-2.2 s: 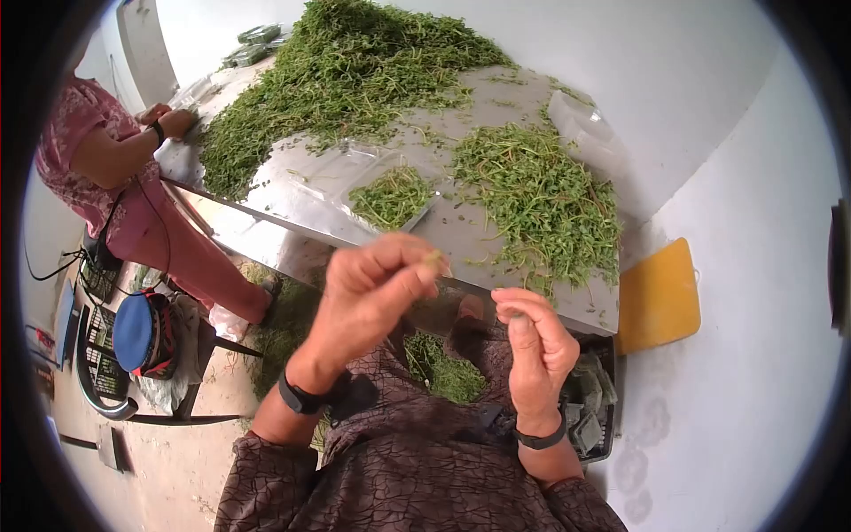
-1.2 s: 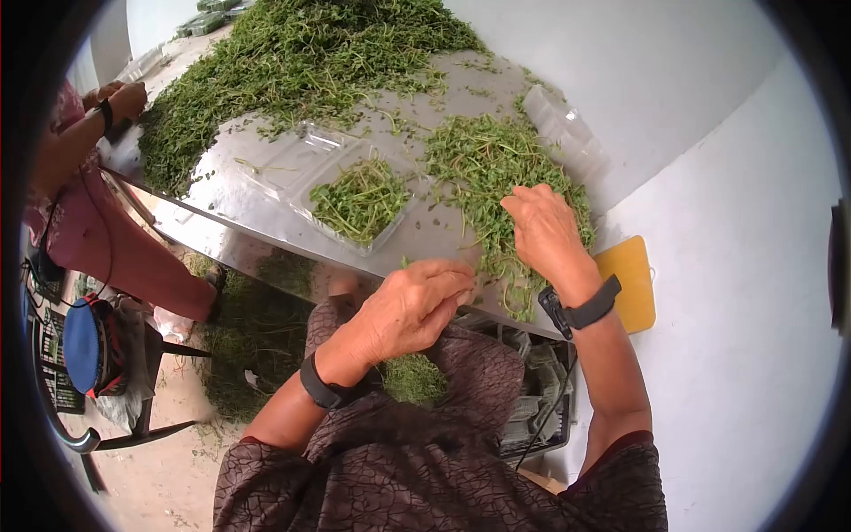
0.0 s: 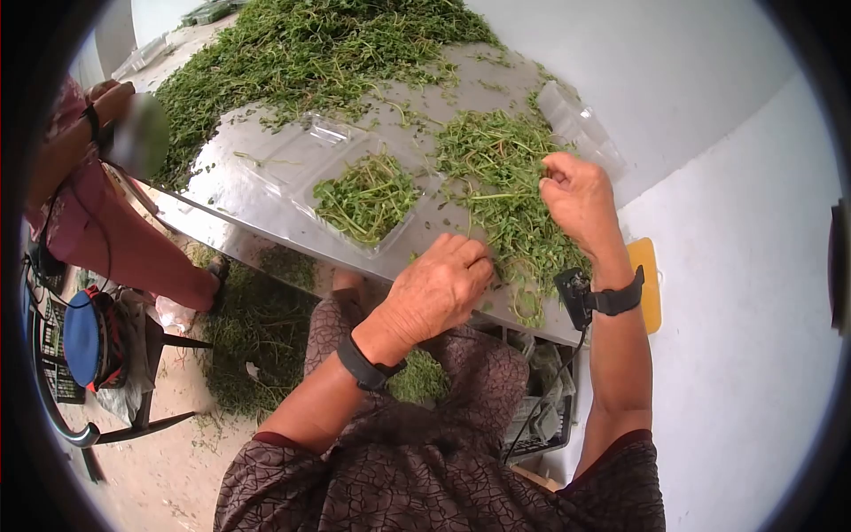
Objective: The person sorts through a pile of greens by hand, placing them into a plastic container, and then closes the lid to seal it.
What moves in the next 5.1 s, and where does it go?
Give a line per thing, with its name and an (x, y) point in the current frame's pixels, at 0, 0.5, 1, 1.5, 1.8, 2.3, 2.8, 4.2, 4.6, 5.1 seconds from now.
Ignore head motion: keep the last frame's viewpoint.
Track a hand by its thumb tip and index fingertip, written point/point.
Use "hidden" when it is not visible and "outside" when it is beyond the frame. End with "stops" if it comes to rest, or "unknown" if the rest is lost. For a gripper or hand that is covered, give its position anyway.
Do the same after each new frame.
branching leafy sprig: hidden hidden (526, 198) (567, 167) (520, 112) (368, 190) hidden hidden hidden hidden
left hand: (474, 284)/(483, 272) (474, 282)/(484, 271) (475, 283)/(484, 270) (478, 283)/(484, 272) (480, 284)/(480, 275) (481, 289)/(482, 272) (481, 284)/(482, 272) (510, 230)/(505, 221) (484, 268)/(476, 233) (461, 282)/(453, 259)
right hand: (547, 182)/(544, 168) (523, 220)/(526, 195) (539, 203)/(533, 186) (566, 178)/(557, 166) (540, 130)/(527, 112) (406, 189)/(391, 162) (497, 225)/(487, 197) (534, 294)/(530, 286) (533, 296)/(529, 288) (529, 297)/(525, 291)

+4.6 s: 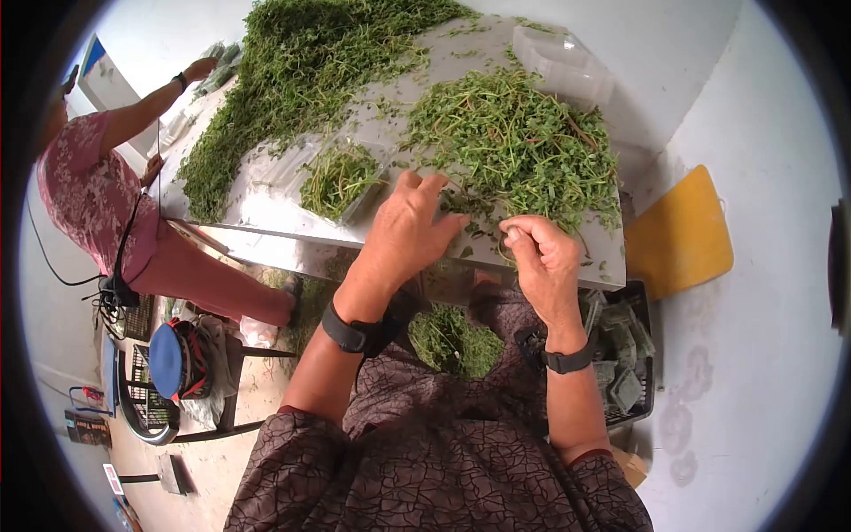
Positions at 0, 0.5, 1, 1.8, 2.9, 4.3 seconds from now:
clear plastic clamshell container with greens: (328, 176) (328, 176) (328, 176) (328, 176) (331, 180) (299, 181)
left hand: (455, 215)/(440, 185) (438, 234)/(424, 214) (486, 198)/(484, 185) (412, 143)/(409, 133) (306, 191)/(285, 178) (321, 229)/(306, 187)
right hand: (514, 232)/(509, 225) (510, 234)/(505, 229) (510, 235)/(507, 228) (508, 236)/(501, 228) (510, 236)/(505, 232) (447, 233)/(440, 215)

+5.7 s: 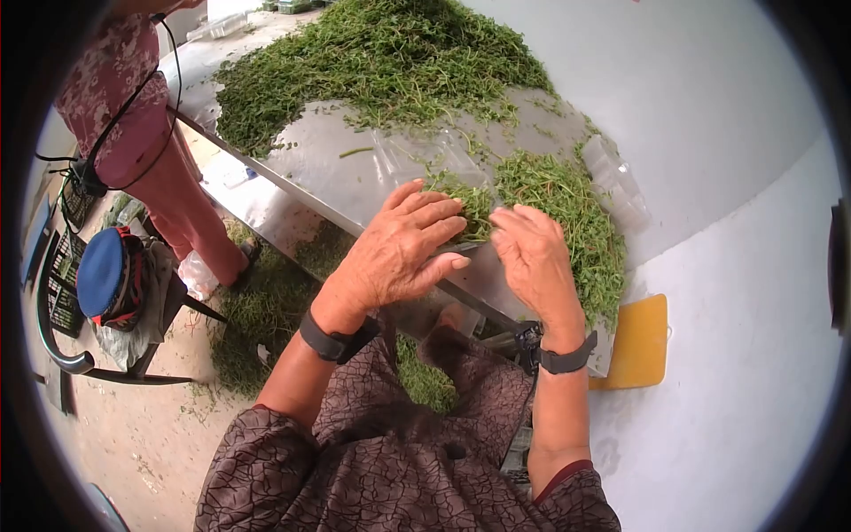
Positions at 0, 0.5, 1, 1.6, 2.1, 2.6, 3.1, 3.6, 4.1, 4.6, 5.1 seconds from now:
small green stem piece: hidden hidden hidden hidden hidden hidden hidden (474, 339) (472, 364) (506, 334) hidden
left hand: (462, 261)/(461, 222) (450, 253)/(450, 220) (423, 246)/(431, 207) (434, 248)/(437, 221) (399, 181)/(387, 160) (428, 179)/(420, 171) (425, 155)/(427, 147) (463, 345)/(472, 334) (455, 374)/(463, 367) (495, 321)/(498, 333) (458, 192)/(465, 184)
right hand: (496, 235)/(499, 218) (484, 247)/(485, 231) (474, 196)/(476, 172) (441, 203)/(439, 189) (441, 221)/(440, 208) (441, 228)/(439, 212) (498, 226)/(499, 201) (479, 358)/(484, 336) (478, 373)/(474, 363) (536, 328)/(522, 321) (535, 234)/(541, 219)

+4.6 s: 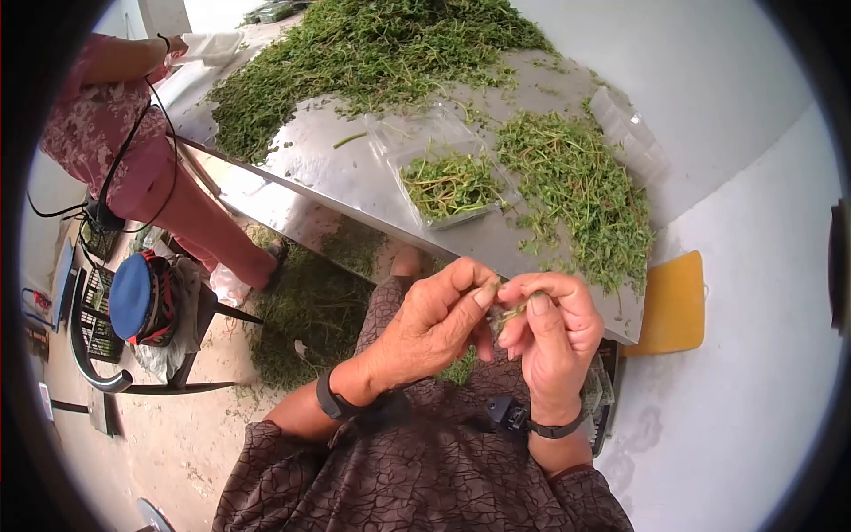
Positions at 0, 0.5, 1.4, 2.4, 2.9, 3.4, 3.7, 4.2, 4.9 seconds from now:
long green stem with leafy tip: hidden hidden hidden (587, 209) (622, 162) (508, 217) (493, 228) (482, 346) (543, 340)
left hand: (492, 292)/(499, 305) (440, 162)/(448, 152) (466, 188)/(477, 180) (386, 245)/(396, 236) (425, 318)/(426, 313) (488, 280)/(509, 251) (485, 291)/(509, 291) (466, 361)/(477, 352) (522, 338)/(531, 345)
right hand: (537, 297)/(522, 290) (531, 194)/(534, 177) (490, 190)/(491, 191) (586, 218)/(597, 232) (628, 177)/(624, 190) (528, 267)/(525, 265) (493, 329)/(500, 311) (511, 355)/(507, 334) (594, 333)/(582, 325)

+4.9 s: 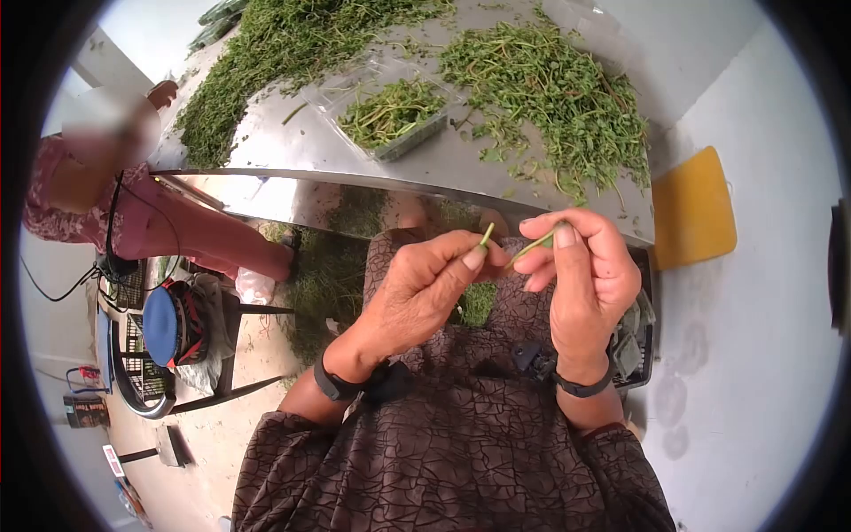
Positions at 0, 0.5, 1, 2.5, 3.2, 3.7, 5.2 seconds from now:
long green stem with leafy tip: (505, 247) (506, 245) (471, 221) hidden hidden hidden hidden
left hand: (477, 249)/(500, 258) (495, 254)/(496, 261) (467, 201)/(496, 223) (412, 124)/(424, 102) (450, 242)/(456, 225) (483, 235)/(491, 224) (469, 247)/(478, 246)
right hand: (567, 227)/(549, 220) (523, 271)/(521, 259) (561, 265)/(563, 244) (499, 272)/(500, 269) (506, 288)/(507, 279) (563, 132)/(577, 125) (581, 61)/(583, 72)

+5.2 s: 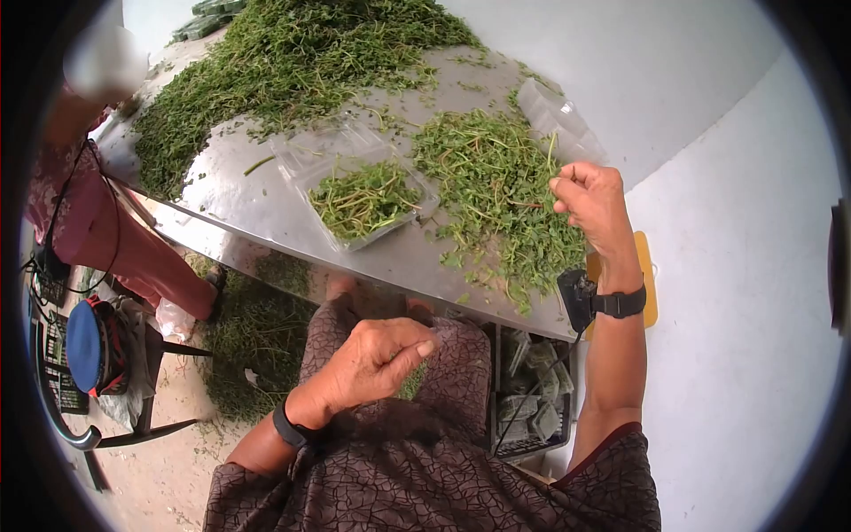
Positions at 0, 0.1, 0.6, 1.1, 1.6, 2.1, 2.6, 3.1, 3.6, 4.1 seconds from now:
small bunch of green sprigs: (552, 162) (541, 181) (411, 292) (410, 295) (428, 277) (425, 295) (408, 294) (425, 289) (432, 299) (422, 294)
left hand: (429, 351)/(434, 347) (436, 333)/(447, 330) (423, 296)/(453, 308) (426, 303)/(446, 325) (442, 284)/(466, 300) (448, 304)/(464, 315) (430, 304)/(446, 316) (446, 298)/(465, 307) (447, 315)/(458, 323) (434, 310)/(442, 327)
right hand: (557, 182)/(555, 192) (546, 198)/(545, 207) (491, 274)/(486, 243) (545, 193)/(545, 188) (547, 211)/(540, 213) (503, 266)/(498, 259) (534, 194)/(540, 200) (551, 235)/(543, 245) (509, 228)/(512, 215) (507, 189)/(502, 167)

